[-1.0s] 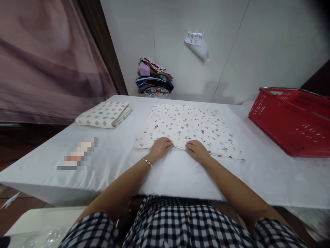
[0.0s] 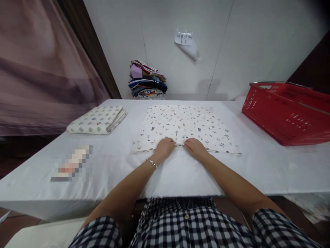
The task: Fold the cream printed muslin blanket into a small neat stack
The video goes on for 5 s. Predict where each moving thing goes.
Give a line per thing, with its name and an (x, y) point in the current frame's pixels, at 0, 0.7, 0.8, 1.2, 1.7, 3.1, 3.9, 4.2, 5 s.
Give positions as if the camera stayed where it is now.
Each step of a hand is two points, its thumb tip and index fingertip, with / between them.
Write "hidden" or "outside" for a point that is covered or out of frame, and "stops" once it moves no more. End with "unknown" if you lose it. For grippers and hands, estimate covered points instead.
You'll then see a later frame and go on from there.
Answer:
cream printed muslin blanket: (183, 126) (180, 123) stops
left hand: (176, 146)/(176, 146) (175, 144)/(175, 145) (176, 144)/(175, 144) (176, 144)/(176, 145) (175, 144)/(175, 144) (175, 144)/(174, 144) (175, 144)/(176, 143) (175, 144)/(176, 143) (172, 133)/(172, 132)
right hand: (185, 145)/(183, 145) (207, 149)/(203, 147) (220, 148)/(216, 146) (238, 153)/(236, 147) (241, 141)/(235, 137) (236, 145)/(238, 145) (240, 144)/(244, 146) (238, 151)/(242, 153) (240, 143)/(234, 141)

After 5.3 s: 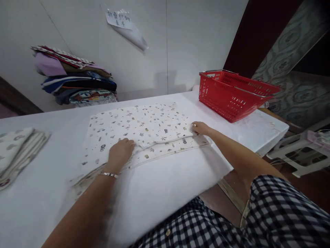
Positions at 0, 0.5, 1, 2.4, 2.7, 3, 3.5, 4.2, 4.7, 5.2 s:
left hand: (133, 144)/(133, 145) (161, 156)/(161, 156) (160, 153)/(160, 157) (165, 159)/(164, 161) (165, 159)/(165, 161) (165, 159)/(164, 162) (165, 160)/(164, 163) (149, 151)/(146, 143) (144, 157)/(143, 152) (146, 160)/(149, 153)
right hand: (193, 128)/(192, 127) (195, 147)/(192, 147) (197, 147)/(196, 149) (190, 151)/(187, 150) (212, 142)/(209, 144) (204, 139)/(209, 145) (205, 139)/(206, 140) (191, 128)/(190, 126) (204, 138)/(202, 137) (207, 143)/(205, 143)

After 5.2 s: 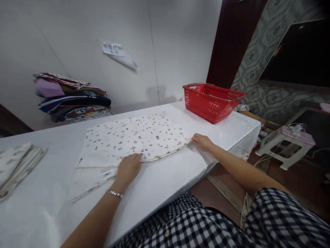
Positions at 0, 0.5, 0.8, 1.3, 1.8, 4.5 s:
cream printed muslin blanket: (133, 138) (133, 135) (133, 137) (132, 138) (131, 138) (145, 142)
left hand: (139, 161)/(142, 156) (136, 149)/(137, 147) (141, 160)/(144, 158) (142, 160)/(144, 158) (143, 160)/(144, 158) (81, 193)/(75, 201)
right hand: (193, 142)/(192, 142) (188, 124)/(188, 124) (193, 140)/(193, 142) (194, 141)/(192, 142) (187, 139)/(194, 142) (194, 140)/(195, 141)

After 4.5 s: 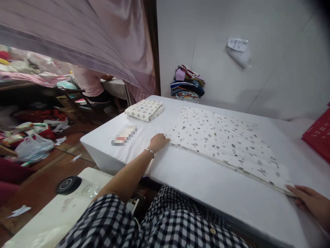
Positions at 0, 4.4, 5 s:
cream printed muslin blanket: (219, 138) (207, 134) (211, 134)
right hand: (288, 186)/(289, 188) (258, 158)/(262, 152) (234, 160)/(236, 149)

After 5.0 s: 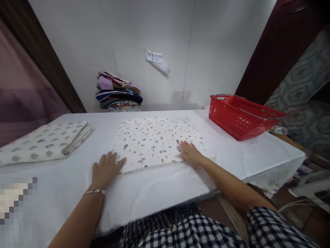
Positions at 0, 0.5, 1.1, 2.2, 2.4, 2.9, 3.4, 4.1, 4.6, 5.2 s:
left hand: (124, 159)/(116, 154) (124, 159)/(117, 154) (122, 158)/(118, 153) (173, 164)/(173, 162) (174, 160)/(173, 162) (173, 159)/(174, 160) (180, 159)/(179, 161) (180, 161)/(182, 160) (175, 162)/(177, 160) (165, 165)/(168, 167)
right hand: (181, 154)/(180, 144) (184, 152)/(183, 145) (196, 149)/(194, 146) (189, 157)/(186, 158) (189, 158)/(186, 158) (188, 157)/(186, 158) (188, 157)/(185, 157) (187, 162)/(184, 157) stops

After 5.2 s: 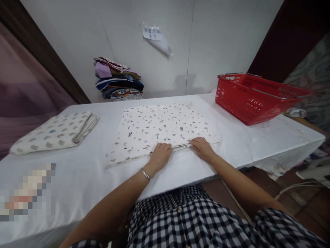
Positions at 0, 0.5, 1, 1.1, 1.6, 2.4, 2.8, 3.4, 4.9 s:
cream printed muslin blanket: (161, 126) (159, 126) (156, 126) (156, 126) (156, 126) (156, 127) (156, 127) (156, 126) (168, 130)
left hand: (169, 150)/(171, 152) (167, 150)/(173, 147) (172, 148)/(176, 146) (172, 148)/(176, 146) (173, 149)/(176, 146) (173, 149)/(177, 147) (173, 149)/(176, 148) (173, 149)/(176, 148) (133, 161)/(139, 158)
right hand: (192, 146)/(189, 145) (188, 146)/(185, 145) (213, 142)/(208, 138) (222, 140)/(218, 139) (218, 143)/(217, 143) (220, 141)/(219, 142) (215, 132)/(219, 142) (215, 138)/(219, 142) (190, 155)/(187, 153)

